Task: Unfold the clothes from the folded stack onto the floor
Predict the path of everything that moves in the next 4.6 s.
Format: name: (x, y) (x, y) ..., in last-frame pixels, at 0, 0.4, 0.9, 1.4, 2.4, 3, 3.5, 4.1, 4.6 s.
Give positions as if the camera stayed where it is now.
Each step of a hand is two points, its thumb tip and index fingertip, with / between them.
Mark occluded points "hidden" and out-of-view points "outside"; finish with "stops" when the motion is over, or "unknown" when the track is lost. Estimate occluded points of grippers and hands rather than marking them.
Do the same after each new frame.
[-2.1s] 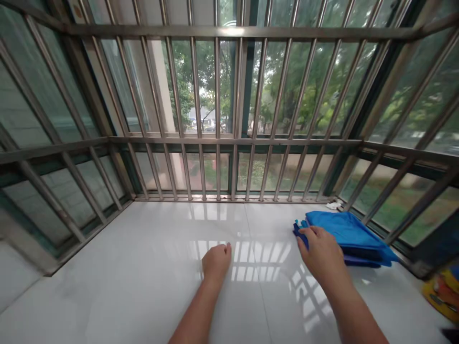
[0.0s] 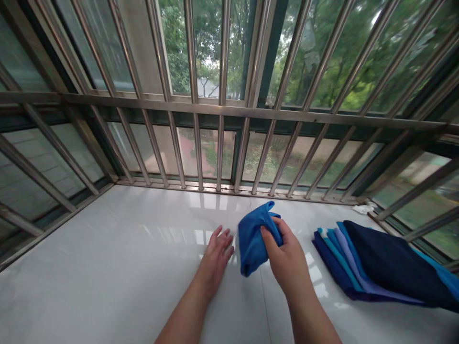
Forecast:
blue sports jersey with white print: (256, 236) (230, 240) (241, 228) (236, 248) (234, 284) (234, 270) (247, 269) (235, 265) (243, 247)
left hand: (224, 234)/(225, 226) (219, 235)/(236, 235) (203, 229)/(218, 227) (208, 231)/(223, 227) (205, 229)/(228, 230) (215, 232)/(226, 232) (203, 227)/(206, 233) (204, 228)/(210, 231) (235, 250)/(237, 240)
right hand: (260, 227)/(259, 220) (225, 260)/(223, 251) (293, 230)/(289, 227) (250, 253)/(240, 226) (232, 253)/(225, 237) (245, 261)/(244, 233) (290, 218)/(286, 222) (265, 252)/(255, 239) (230, 274)/(238, 221)

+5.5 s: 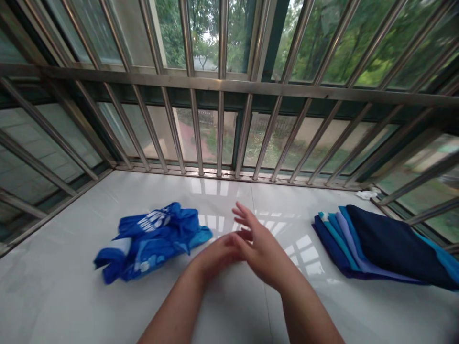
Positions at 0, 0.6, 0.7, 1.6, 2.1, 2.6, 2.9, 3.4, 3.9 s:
dark navy shirt with patterned patch: (394, 245) (394, 245) (400, 240) (218, 231) (247, 215) (223, 223) (226, 227) (238, 217) (232, 238)
right hand: (237, 234)/(238, 203) (354, 228)/(363, 221) (363, 231)/(369, 224) (234, 229)/(236, 220) (262, 210)/(262, 206) (223, 243)/(222, 225) (239, 224)/(235, 226) (311, 199)/(306, 198) (242, 239)/(243, 221)

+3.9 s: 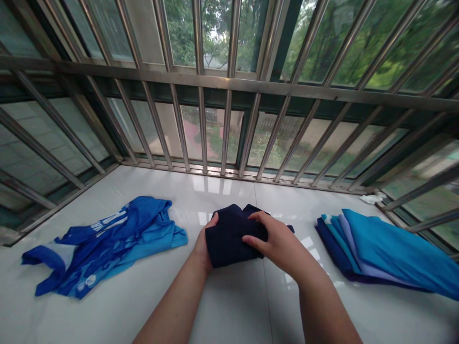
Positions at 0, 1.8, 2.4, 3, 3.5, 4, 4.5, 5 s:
dark navy shirt with patterned patch: (237, 235) (226, 253) (225, 270) (232, 242) (259, 260) (239, 268) (266, 210) (196, 215)
left hand: (219, 213)/(239, 219) (209, 224)/(230, 227) (208, 223)/(222, 227) (203, 215)/(220, 214) (234, 222)/(236, 212) unknown
right hand: (245, 237)/(246, 219) (241, 251)/(236, 212) (257, 236)/(248, 221) (282, 247)/(275, 249) (303, 208)/(280, 197) (250, 236)/(238, 209) (274, 208)/(280, 197) (237, 225)/(245, 197)

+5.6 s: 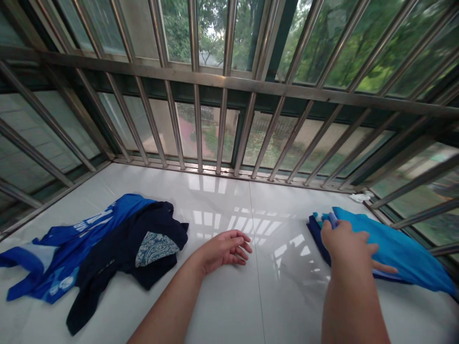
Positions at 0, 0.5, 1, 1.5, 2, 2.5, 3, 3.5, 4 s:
teal shirt with white print: (394, 248) (390, 241) (238, 232) (247, 247) (225, 213) (225, 235) (249, 227) (244, 231) (266, 237)
left hand: (246, 239)/(248, 242) (246, 239)/(249, 241) (231, 219)/(238, 219) (238, 229)/(245, 226) (198, 205)/(210, 196) (201, 209)/(219, 206) (233, 219)/(231, 216) (240, 246)/(245, 235) (226, 222)/(236, 226)
right hand: (324, 218)/(333, 221) (329, 213)/(330, 215) (241, 272)/(229, 251) (250, 217)/(254, 228) (300, 197)/(297, 207) (235, 233)/(234, 238) (317, 217)/(308, 228) (237, 236)/(240, 247) (338, 206)/(343, 219)

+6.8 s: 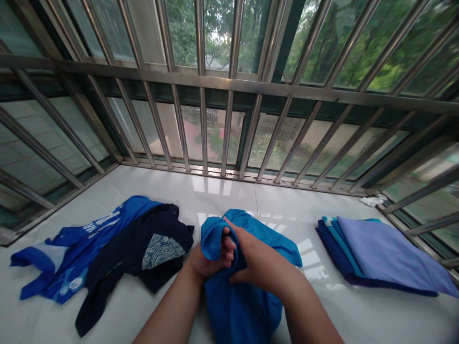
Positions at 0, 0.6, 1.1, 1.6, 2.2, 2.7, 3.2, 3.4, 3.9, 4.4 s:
teal shirt with white print: (244, 277) (235, 257) (307, 202) (154, 269) stops
lavender shirt with colorful graphic: (389, 254) (389, 254) (389, 254) (389, 254) (401, 251) (316, 201) (226, 220) (233, 233) (248, 218) (229, 270)
left hand: (218, 237)/(228, 234) (224, 285)/(242, 288) (246, 283)/(262, 277) (239, 233)/(240, 224) (247, 231)/(243, 235) (221, 212)/(227, 214) (233, 226)/(234, 219) (244, 249)/(247, 229) (192, 207)/(211, 202) (227, 242)/(238, 222)
right hand: (235, 287)/(224, 221) (242, 247)/(241, 245) (312, 206)/(322, 194) (237, 263)/(223, 232) (348, 233)/(361, 236) (314, 205)/(311, 201) (232, 229)/(238, 226) (241, 222)/(239, 223) (307, 207)/(300, 217) (235, 240)/(241, 230)

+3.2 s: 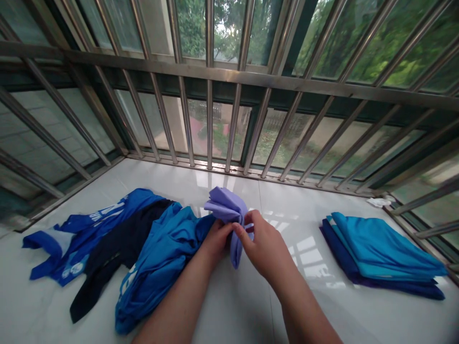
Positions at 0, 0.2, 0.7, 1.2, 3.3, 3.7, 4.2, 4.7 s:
lavender shirt with colorful graphic: (231, 215) (239, 228) (254, 213) (234, 263) (291, 231) (252, 238) (292, 204) (191, 240)
left hand: (237, 221)/(238, 215) (248, 244)/(251, 225) (197, 201)/(215, 197) (231, 237)/(242, 218) (234, 215)/(237, 215) (228, 213)/(235, 216) (223, 206)/(223, 209) (276, 274)/(274, 262)
right hand: (236, 225)/(242, 222) (245, 218)/(244, 219) (315, 205)/(307, 215) (238, 235)/(245, 226) (386, 210)/(380, 206) (252, 242)/(254, 206) (311, 196)/(305, 186) (184, 288)/(185, 234)

